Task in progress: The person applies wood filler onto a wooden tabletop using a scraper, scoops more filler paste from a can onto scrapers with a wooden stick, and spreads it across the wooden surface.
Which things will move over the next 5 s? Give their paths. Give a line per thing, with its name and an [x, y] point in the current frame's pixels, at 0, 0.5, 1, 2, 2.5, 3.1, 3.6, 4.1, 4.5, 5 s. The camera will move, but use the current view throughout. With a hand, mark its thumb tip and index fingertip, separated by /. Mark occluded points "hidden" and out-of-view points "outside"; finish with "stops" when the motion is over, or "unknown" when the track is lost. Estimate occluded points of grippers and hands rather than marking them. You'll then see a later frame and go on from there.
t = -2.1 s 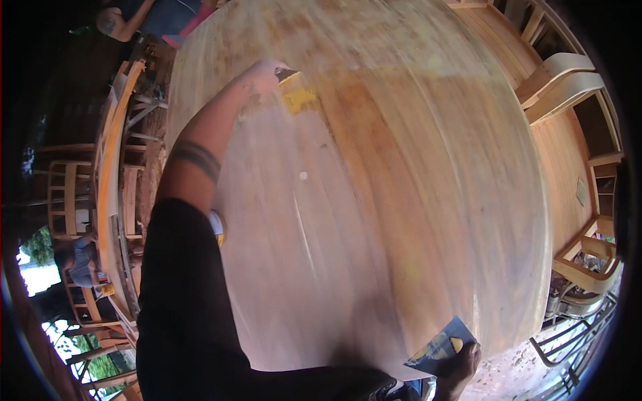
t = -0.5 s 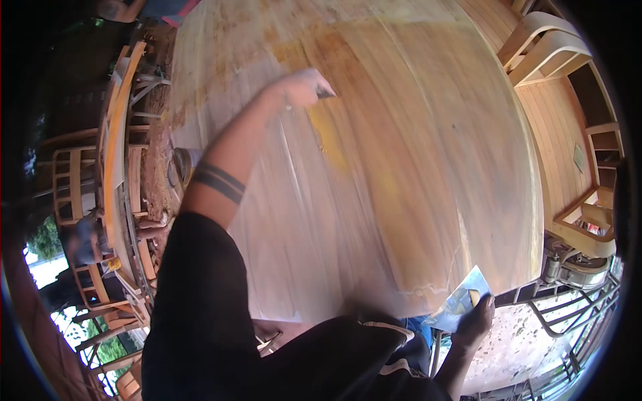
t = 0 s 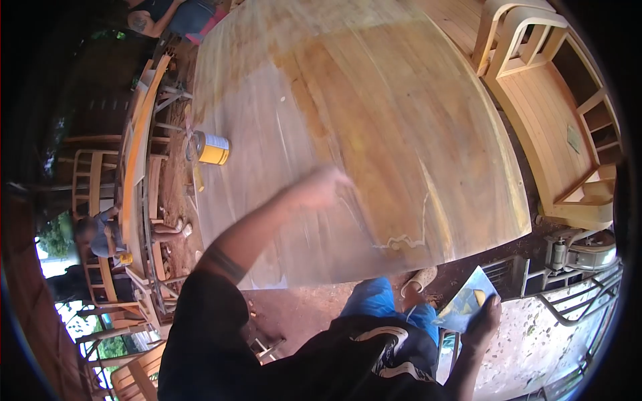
dark metal scraper with yellow filler on its edge: [318, 119] [334, 167] [307, 89] [372, 226] [400, 302] [457, 380] [438, 397] [464, 382] [446, 376] [250, 113]
square metal scraper smeared with filler: [466, 303] [458, 293] [448, 291] [465, 325] [470, 334] [477, 362] [466, 369] [467, 384] [460, 365] [424, 264]
left hand: [330, 183]/[349, 170] [331, 176]/[346, 164] [304, 94]/[319, 89] [306, 161]/[315, 143] [392, 305]/[404, 293] [436, 393]/[457, 379] outside/[440, 397] [444, 389]/[475, 375] [435, 378]/[463, 371] [248, 126]/[262, 107]
right hand: [500, 295]/[489, 289] [474, 301]/[486, 281] [456, 299]/[471, 285] [491, 328]/[483, 323] [495, 340]/[487, 332] [501, 364]/[491, 357] [497, 364]/[480, 363] [498, 377]/[475, 377] [497, 354]/[475, 358] [463, 253]/[450, 249]

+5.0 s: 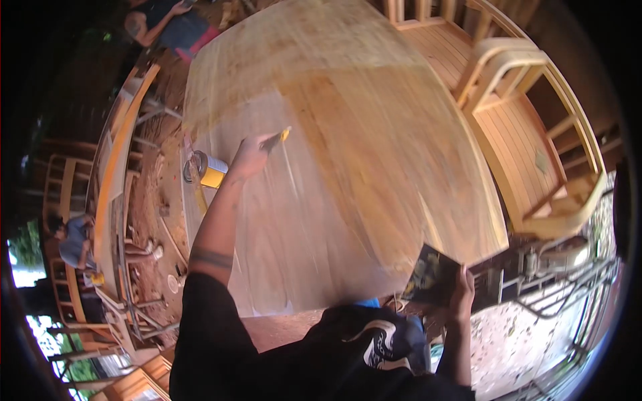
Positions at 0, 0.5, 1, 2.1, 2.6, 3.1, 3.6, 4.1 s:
dark metal scraper with yellow filler on its edge: [273, 141] [284, 110] [288, 97] [311, 161] [312, 183] [313, 209] [323, 155] [366, 293]
square metal scraper smeared with filler: [433, 277] [398, 244] [391, 240] [405, 262] [428, 273] [419, 261] [441, 291] [458, 318]
left hand: [270, 154]/[284, 137] [277, 112]/[289, 106] [281, 102]/[293, 99] [310, 171]/[319, 160] [283, 127]/[289, 120] [301, 203]/[314, 199] [314, 163]/[325, 157] [378, 296]/[384, 285]
right hand: [465, 264]/[452, 263] [432, 227]/[420, 230] [416, 229]/[407, 237] [435, 247]/[427, 254] [461, 265]/[445, 264] [440, 256]/[445, 245] [473, 277]/[458, 279] [487, 300]/[472, 298]

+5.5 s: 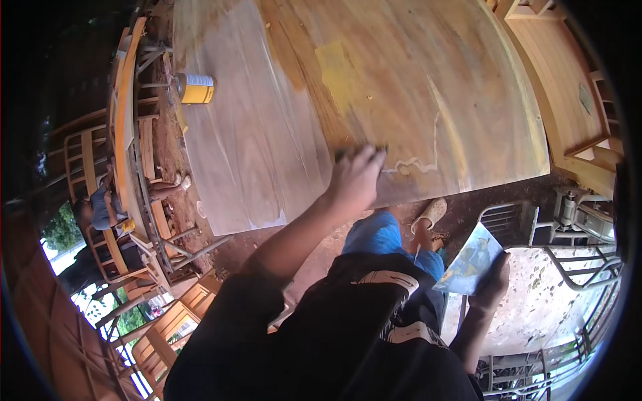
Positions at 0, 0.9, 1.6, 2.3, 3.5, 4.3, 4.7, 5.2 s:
dark metal scraper with yellow filler on its edge: [356, 155] hidden outside outside hidden [461, 323] [437, 365] [415, 339]
square metal scraper smeared with filler: [470, 262] [475, 252] [463, 225] [464, 226] [495, 292] [492, 287] [489, 324] [483, 318]
left hand: [368, 162]/[379, 146] [332, 84]/[347, 74] outside outside [347, 156]/[363, 134] [439, 341]/[453, 315] [436, 368]/[456, 356] [405, 342]/[426, 328]
right hand: [510, 255]/[495, 242] [508, 250]/[496, 237] [487, 226]/[493, 212] [482, 229]/[497, 214] [528, 289]/[518, 278] [526, 298]/[512, 279] [525, 328]/[505, 320] [519, 321]/[501, 314]

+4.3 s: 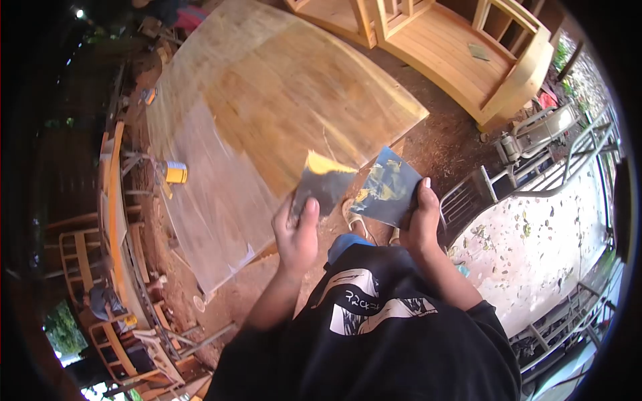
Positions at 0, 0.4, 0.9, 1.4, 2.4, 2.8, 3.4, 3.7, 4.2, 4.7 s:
dark metal scraper with yellow filler on its edge: [323, 184] [342, 236] [340, 253] [356, 243] [345, 230] [271, 237] [216, 202] [190, 130] [203, 109] [198, 115]
square metal scraper smeared with filler: [387, 189] [389, 203] [391, 211] [401, 202] [385, 207] [376, 190] [331, 178] [301, 166] [305, 163] [293, 152]
left hand: [311, 199]/[316, 184] [347, 244]/[349, 218] [332, 258]/[339, 235] [351, 254]/[356, 228] [324, 242]/[353, 230] [262, 247]/[266, 221] [207, 208]/[210, 190] [190, 136]/[191, 126] [200, 114]/[203, 107] [195, 119]/[199, 112]
right hand: [428, 179]/[404, 176] [432, 188]/[405, 195] [433, 195]/[407, 199] [447, 189]/[420, 188] [411, 179]/[404, 206] [404, 160]/[395, 179] [348, 149]/[340, 159] [316, 139]/[313, 143] [319, 142]/[315, 150] [299, 132]/[308, 136]

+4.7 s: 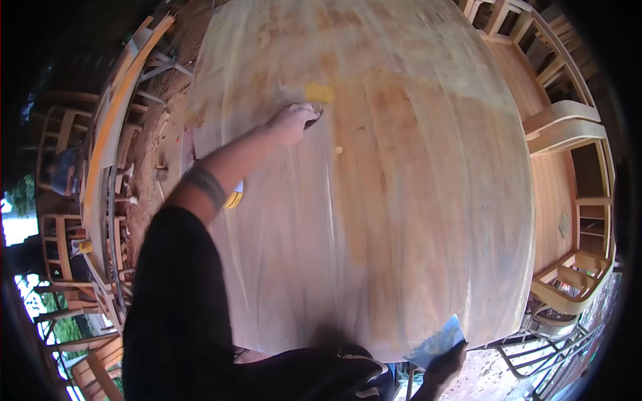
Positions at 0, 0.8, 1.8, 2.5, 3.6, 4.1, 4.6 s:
dark metal scraper with yellow filler on its edge: [312, 119] [324, 72] [334, 128] hidden [373, 365] [337, 236] [355, 355]
square metal scraper smeared with filler: [436, 344] [444, 349] [431, 350] [444, 374] [449, 400] outside outside
left hand: [303, 123]/[316, 113] [318, 86]/[332, 84] [313, 135]/[337, 132] [346, 301]/[365, 289] [370, 369]/[380, 360] [331, 246]/[346, 235] [350, 361]/[367, 350]
right hand: [462, 346]/[459, 337] [469, 353]/[458, 349] [462, 346]/[454, 335] [473, 371]/[463, 361] [474, 396]/[466, 387] outside/[466, 395] outside/[461, 396]

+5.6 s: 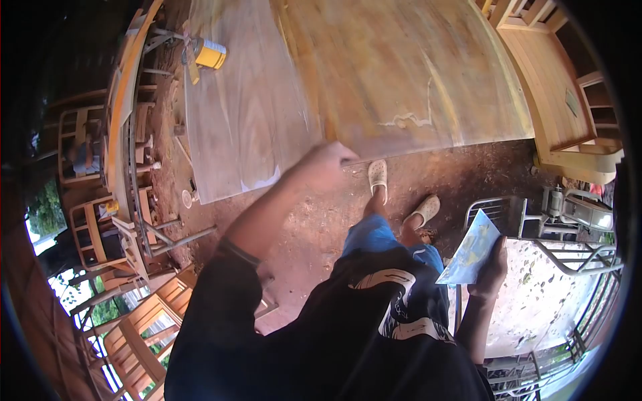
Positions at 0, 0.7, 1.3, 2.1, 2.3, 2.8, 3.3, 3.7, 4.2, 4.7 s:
dark metal scraper with yellow filler on its edge: [348, 160] [303, 88] [325, 96] [337, 161] [296, 98] [269, 96] [305, 125] [342, 157] [376, 231] [338, 343]
square metal scraper smeared with filler: [471, 250] [481, 258] [483, 258] [468, 246] [470, 244] [461, 231] [444, 221] [432, 224] [423, 246] [383, 345]
left hand: [337, 155]/[352, 141] [314, 104]/[319, 91] [327, 113]/[340, 101] [323, 166]/[344, 156] [297, 116]/[306, 104] [277, 111]/[284, 97] [299, 134]/[313, 120] [338, 151]/[353, 143] [373, 239]/[398, 224] [336, 346]/[341, 340]
right hand: [506, 241]/[492, 222] [516, 254]/[501, 238] [519, 254]/[504, 235] [503, 235]/[488, 219] [504, 234]/[488, 220] [496, 223]/[482, 208] [484, 218]/[466, 202] [468, 236]/[455, 218] [454, 277]/[441, 256] [390, 363]/[389, 349]

